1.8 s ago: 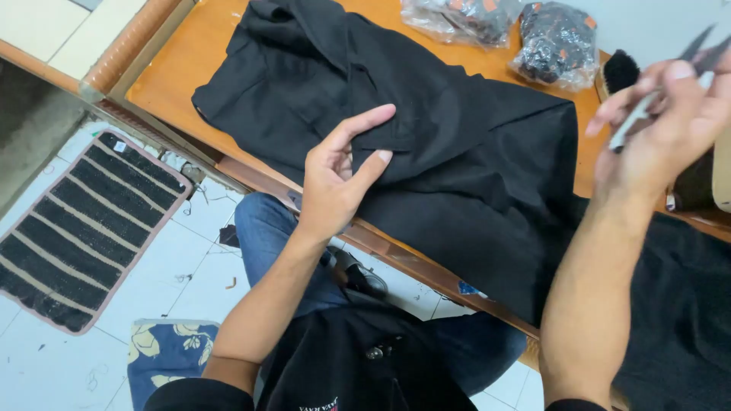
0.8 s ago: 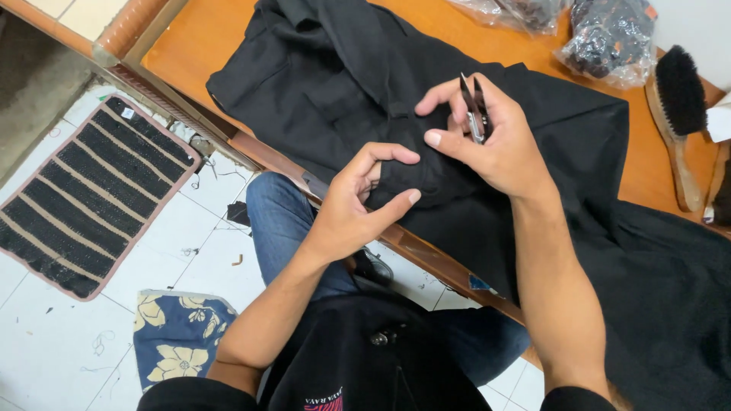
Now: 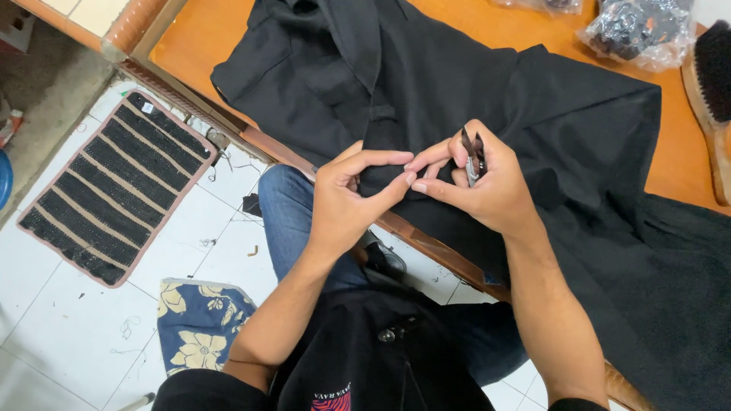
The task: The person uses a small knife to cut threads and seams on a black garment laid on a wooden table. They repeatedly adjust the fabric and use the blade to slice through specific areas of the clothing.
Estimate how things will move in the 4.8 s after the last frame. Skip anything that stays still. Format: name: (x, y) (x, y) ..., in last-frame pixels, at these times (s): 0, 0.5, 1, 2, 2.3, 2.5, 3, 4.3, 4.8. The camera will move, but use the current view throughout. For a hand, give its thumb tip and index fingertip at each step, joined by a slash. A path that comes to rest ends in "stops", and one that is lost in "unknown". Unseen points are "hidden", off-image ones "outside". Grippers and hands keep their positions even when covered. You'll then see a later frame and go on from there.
small thread snips: (474, 158) (450, 166) (443, 178) (441, 178) (438, 178) (435, 181) (434, 181) (485, 176) (574, 138)
left hand: (409, 179)/(404, 155) (392, 177)/(390, 161) (393, 183)/(390, 171) (392, 186)/(390, 178) (392, 183)/(390, 175) (393, 177)/(390, 171) (392, 183)/(389, 177) (439, 183)/(429, 123) (509, 164)/(518, 107)
right hand: (417, 183)/(459, 169) (439, 164)/(422, 137) (418, 182)/(423, 162) (411, 177)/(421, 161) (411, 173)/(419, 159) (410, 178)/(417, 164) (412, 177)/(415, 167) (449, 178)/(453, 161) (532, 151)/(536, 133)

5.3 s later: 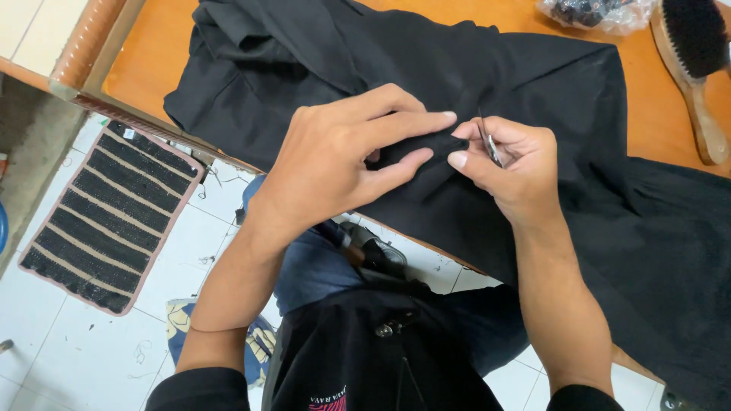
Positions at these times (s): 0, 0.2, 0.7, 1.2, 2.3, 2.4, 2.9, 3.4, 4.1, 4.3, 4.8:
black garment: (405, 114) (406, 115) (412, 113) (410, 118) (409, 117) (410, 117) (405, 116) (392, 124) (399, 123) stops
small thread snips: (489, 143) (481, 151) (471, 159) (466, 169) (439, 196) (439, 197) (487, 171) (462, 158) (453, 155) (451, 159) (464, 178)
left hand: (426, 142)/(447, 116) (430, 152)/(439, 140) (397, 129)/(408, 123) (405, 154)/(406, 157) (396, 157)/(403, 160) (394, 158)/(402, 158) (292, 206)/(298, 228) (387, 202)/(361, 140) (404, 181)/(406, 145) (402, 180)/(406, 160) (417, 184)/(420, 156)
right hand: (451, 154)/(456, 148) (442, 162)/(448, 148) (434, 169)/(436, 157) (429, 177)/(427, 159) (417, 195)/(430, 185) (416, 195)/(430, 185) (452, 165)/(454, 150) (427, 164)/(426, 153) (413, 173)/(415, 170) (412, 172)/(416, 173) (426, 167)/(432, 165)

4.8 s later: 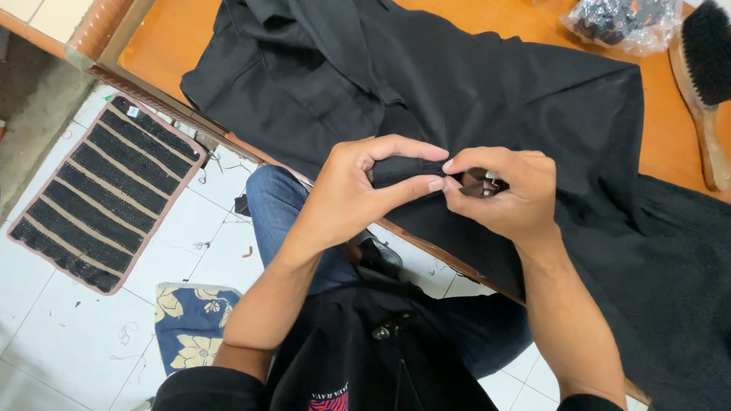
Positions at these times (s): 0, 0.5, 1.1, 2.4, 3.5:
black garment: (423, 120) (420, 117) (420, 113) (427, 106) (431, 106)
small thread snips: (482, 183) (459, 173) (470, 167) (496, 165) (493, 171)
left hand: (441, 183)/(445, 156) (426, 167)/(416, 135) (427, 168)/(430, 148) (434, 168)/(436, 149) (438, 172)/(442, 150)
right hand: (444, 168)/(452, 167) (437, 149)/(442, 152) (440, 154)/(448, 149) (463, 171)/(476, 146) (460, 171)/(472, 164)

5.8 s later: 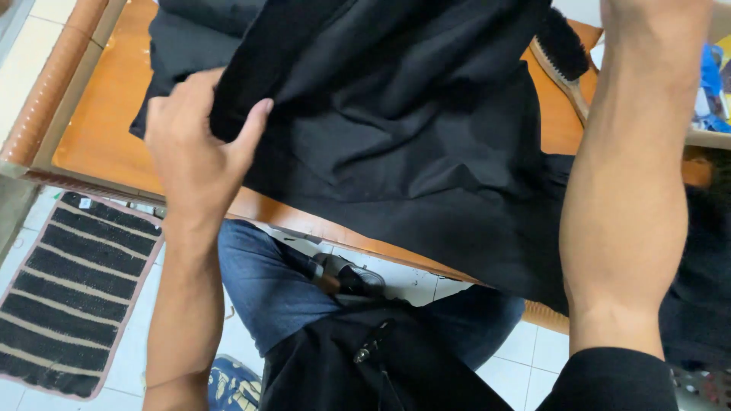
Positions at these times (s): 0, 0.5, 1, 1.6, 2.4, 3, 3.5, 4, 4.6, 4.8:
black garment: (365, 114) (408, 109) (394, 138) (400, 142) (454, 117) (463, 102) (457, 110) (468, 109) (483, 119) (484, 117)
small thread snips: hidden hidden (645, 111) (616, 103) (548, 78) (574, 88) (566, 98) (524, 136) (661, 122) (655, 124)
left hand: (272, 102)/(235, 83) (234, 123)/(181, 157) (226, 127)/(222, 134) (223, 160)/(214, 156) (435, 64)/(439, 71) (418, 121)/(407, 78) (416, 115)/(388, 130) (438, 135)/(427, 128) (395, 133)/(427, 80) (400, 131)/(425, 90)

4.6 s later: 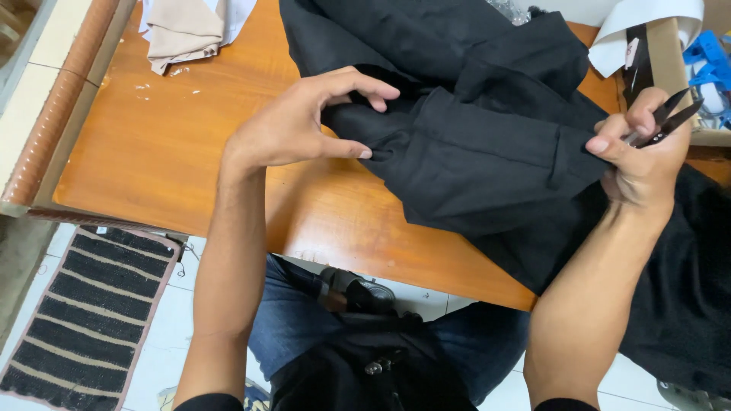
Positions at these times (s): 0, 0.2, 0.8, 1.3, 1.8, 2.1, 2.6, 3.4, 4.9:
black garment: (463, 131) (463, 130) (463, 132) (455, 118) (451, 117) (450, 115) (448, 111) (447, 110) (435, 120)
small thread snips: (660, 121) (653, 124) (661, 118) (554, 123) (555, 115) (542, 113) (554, 133) (539, 123) (447, 130)
left hand: (366, 154)/(394, 98) (370, 153)/(390, 109) (435, 165)/(410, 158) (468, 155)/(458, 134) (473, 141)/(466, 134) (463, 128)/(474, 138) (451, 134)/(467, 122) (462, 114)/(434, 101) (405, 82)/(395, 119)
right hand: (585, 134)/(641, 132) (580, 140)/(639, 137) (565, 118)/(632, 132) (487, 130)/(539, 134) (493, 120)/(541, 127) (487, 113)/(524, 121) (499, 112)/(537, 142) (479, 150)/(522, 133) (418, 118)/(436, 100)

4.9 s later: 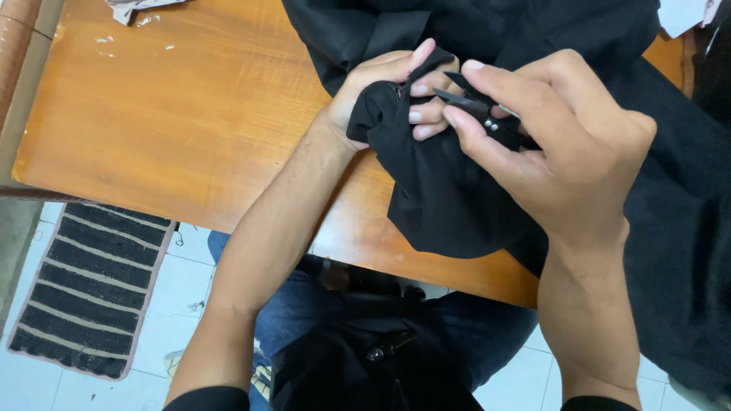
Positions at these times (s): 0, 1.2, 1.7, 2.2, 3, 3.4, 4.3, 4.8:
black garment: (468, 97) (479, 107) (476, 109) (476, 109) (475, 108) (478, 109) (462, 107) (461, 109)
small thread snips: (485, 112) (524, 130) (524, 132) (578, 138) (546, 143) (534, 143) (621, 126) (659, 150)
left hand: (432, 42)/(415, 93) (484, 69)/(460, 104) (486, 71)/(465, 106) (485, 72)/(463, 106) (490, 77)/(469, 111) (493, 79)/(469, 113) (335, 125)/(320, 133) (318, 141)/(311, 150)
right hand: (447, 94)/(475, 70) (497, 109)/(517, 98) (500, 110)/(515, 102) (539, 113)/(564, 101) (510, 121)/(530, 109) (504, 121)/(520, 113) (530, 153)/(608, 143) (565, 181)/(649, 164)

